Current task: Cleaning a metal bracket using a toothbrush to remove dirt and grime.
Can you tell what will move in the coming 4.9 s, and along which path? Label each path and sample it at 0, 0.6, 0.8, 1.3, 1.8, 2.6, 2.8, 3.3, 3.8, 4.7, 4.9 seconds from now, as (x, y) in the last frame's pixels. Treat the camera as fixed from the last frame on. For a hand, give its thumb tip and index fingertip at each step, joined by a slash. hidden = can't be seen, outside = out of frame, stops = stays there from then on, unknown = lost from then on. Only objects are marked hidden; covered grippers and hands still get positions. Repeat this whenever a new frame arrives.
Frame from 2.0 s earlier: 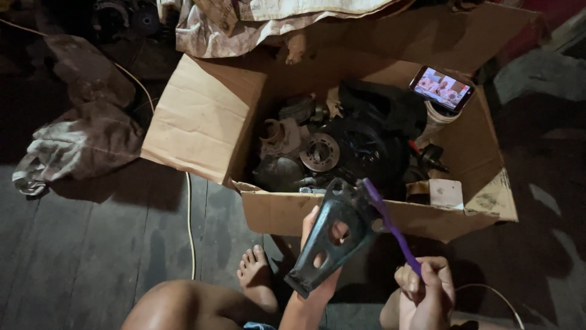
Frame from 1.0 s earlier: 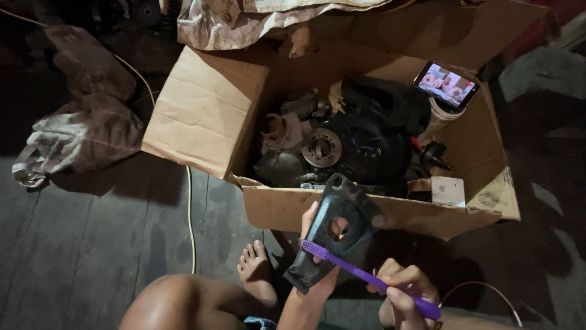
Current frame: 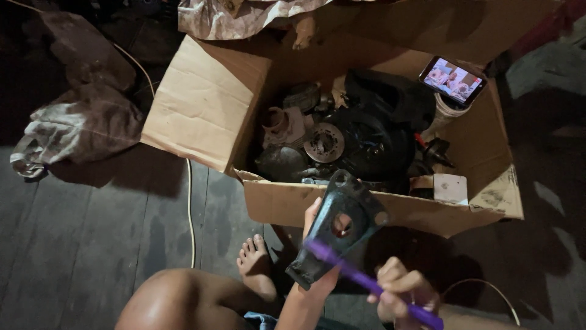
dark triangular metal bracket: (335, 227) (338, 230) (338, 227) (341, 223) (341, 220) (343, 216) (342, 216) (340, 215) stops
purple toothbrush: (374, 285) (377, 280) (390, 273) (383, 292) (402, 301) (415, 291) (413, 291) (406, 286) (391, 292) (401, 271) (411, 260)
left hand: (331, 238)/(329, 195) (325, 213)/(334, 212) (326, 222)/(333, 205) (324, 201)/(341, 192) (320, 193)/(338, 196) (319, 194)/(341, 193) (322, 198)/(338, 191) (331, 217)/(332, 186) (317, 194)/(338, 192) (334, 217)/(331, 187) (338, 220)/(331, 188)
right hand: (387, 296)/(390, 292) (392, 289)/(395, 291) (403, 286)/(405, 289) (405, 297)/(405, 301) (420, 305)/(420, 303) (432, 295)/(432, 292) (430, 292)/(429, 290) (423, 294)/(423, 287) (408, 295)/(406, 287) (415, 277)/(418, 270) (423, 271)/(428, 264)

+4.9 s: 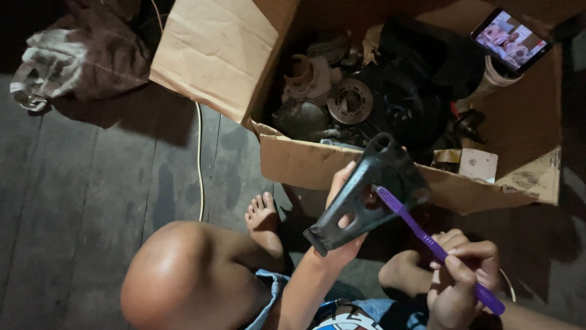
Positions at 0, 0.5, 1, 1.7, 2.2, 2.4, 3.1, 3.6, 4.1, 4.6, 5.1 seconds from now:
dark triangular metal bracket: (366, 195) (373, 200) (374, 202) (377, 200) (371, 196) (370, 198) (363, 196) stops
purple toothbrush: (439, 250) (454, 248) (450, 253) (396, 269) (404, 261) (432, 247) (376, 270) (422, 255) (416, 263) (419, 264) (426, 260)
left hand: (369, 199)/(364, 163) (371, 213)/(371, 166) (343, 215)/(365, 164) (350, 214)/(361, 162) (360, 216)/(359, 164) (368, 206)/(364, 167) (344, 189)/(348, 166) (341, 184)/(345, 169) (349, 186)/(347, 163) (346, 178)/(353, 166) (352, 192)/(348, 163)
right hand: (450, 263)/(457, 258) (465, 262)/(472, 259) (462, 268)/(466, 276) (412, 277)/(418, 270) (420, 275)/(411, 258) (440, 266)/(435, 251) (380, 292)/(386, 286) (427, 266)/(429, 261) (418, 276)/(422, 273) (423, 281)/(428, 277) (429, 276)/(435, 275)

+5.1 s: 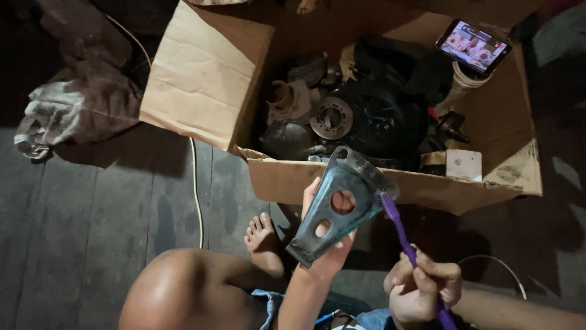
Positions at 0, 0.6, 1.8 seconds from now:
purple toothbrush: (413, 259) (399, 268) (393, 275)
right hand: (418, 275)/(422, 273) (408, 282)/(401, 283) (403, 294)/(400, 289)

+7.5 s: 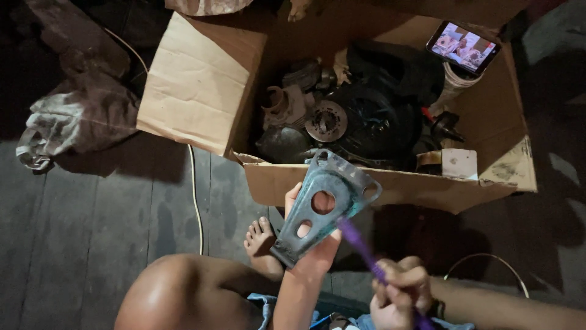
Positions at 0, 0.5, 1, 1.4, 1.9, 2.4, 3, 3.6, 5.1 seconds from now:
purple toothbrush: (383, 276) (376, 280) (366, 282) (378, 274) (374, 277) (360, 281) (385, 272) (389, 256) (363, 281)
left hand: (311, 205)/(306, 181) (308, 205)/(304, 183) (311, 204)/(306, 183) (311, 204)/(307, 183) (312, 212)/(306, 184) (311, 216)/(306, 185) (321, 207)/(308, 185) (322, 214)/(309, 185) (322, 225)/(317, 191)
right hand: (394, 288)/(392, 287) (386, 287)/(385, 286) (378, 293)/(378, 288) (389, 284)/(388, 281) (385, 286)/(385, 282) (377, 290)/(375, 286) (393, 278)/(393, 272) (392, 270)/(390, 262) (382, 284)/(379, 279)

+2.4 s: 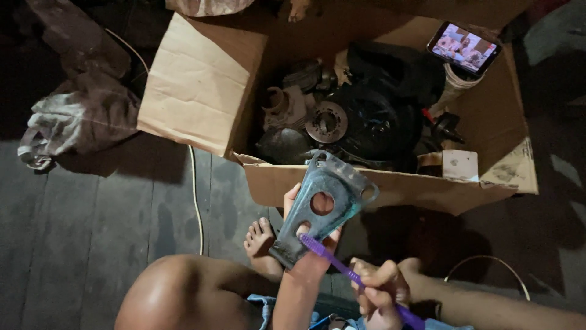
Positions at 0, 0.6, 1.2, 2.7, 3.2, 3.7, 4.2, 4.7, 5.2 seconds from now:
dark triangular metal bracket: (321, 205) (324, 205) (318, 209) (328, 214) (326, 213) (323, 218) (324, 219) (326, 215) (332, 214)
purple toothbrush: (360, 280) (384, 271) (389, 256) (363, 280) (372, 275) (395, 266) (401, 266) (389, 269) (376, 278)
left hand: (310, 216)/(305, 185) (320, 207)/(307, 184) (321, 214)/(308, 185) (321, 225)/(316, 191) (330, 225)/(314, 188) (337, 231)/(310, 193) (336, 230)/(310, 195) (336, 228)/(314, 192) (326, 234)/(321, 190)
right hand: (377, 290)/(375, 285) (392, 277)/(392, 271) (391, 270)/(389, 261) (381, 284)/(378, 278) (388, 278)/(383, 274) (403, 273)/(400, 268) (406, 273)/(403, 267) (399, 275)/(395, 271) (393, 282)/(390, 277)

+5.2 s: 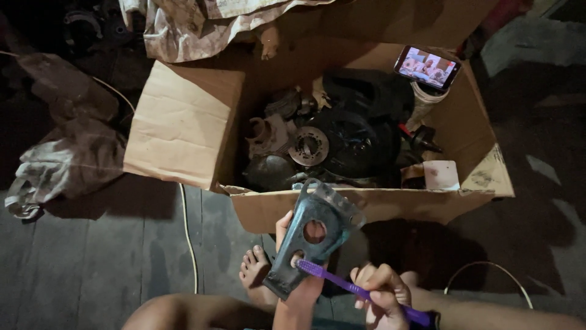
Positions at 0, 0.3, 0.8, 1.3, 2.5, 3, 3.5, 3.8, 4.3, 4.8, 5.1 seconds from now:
dark triangular metal bracket: (311, 235) (309, 235) (310, 235) (307, 234) (309, 234) (306, 236) (308, 233) (309, 231) (303, 229) (291, 225) (293, 225)
purple toothbrush: (362, 292) (379, 281) (356, 294) (365, 284) (362, 290) (387, 270) (387, 268) (363, 277) (368, 260) (368, 254) (368, 248)
left hand: (304, 256)/(300, 212) (322, 251)/(298, 212) (304, 255)/(299, 211) (312, 244)/(294, 211) (309, 244)/(300, 209) (300, 248)/(293, 212) (304, 244)/(292, 211) (307, 234)/(296, 208) (302, 239)/(287, 207) (288, 238)/(270, 207) (279, 238)/(270, 205)
right hand: (378, 295)/(375, 291) (388, 287)/(383, 283) (372, 296)/(369, 292) (380, 289)/(375, 284) (378, 291)/(371, 288) (395, 278)/(390, 273) (393, 274)/(388, 269) (379, 280)/(371, 274) (381, 267)/(370, 263) (382, 263)/(366, 258) (391, 244)/(368, 249)

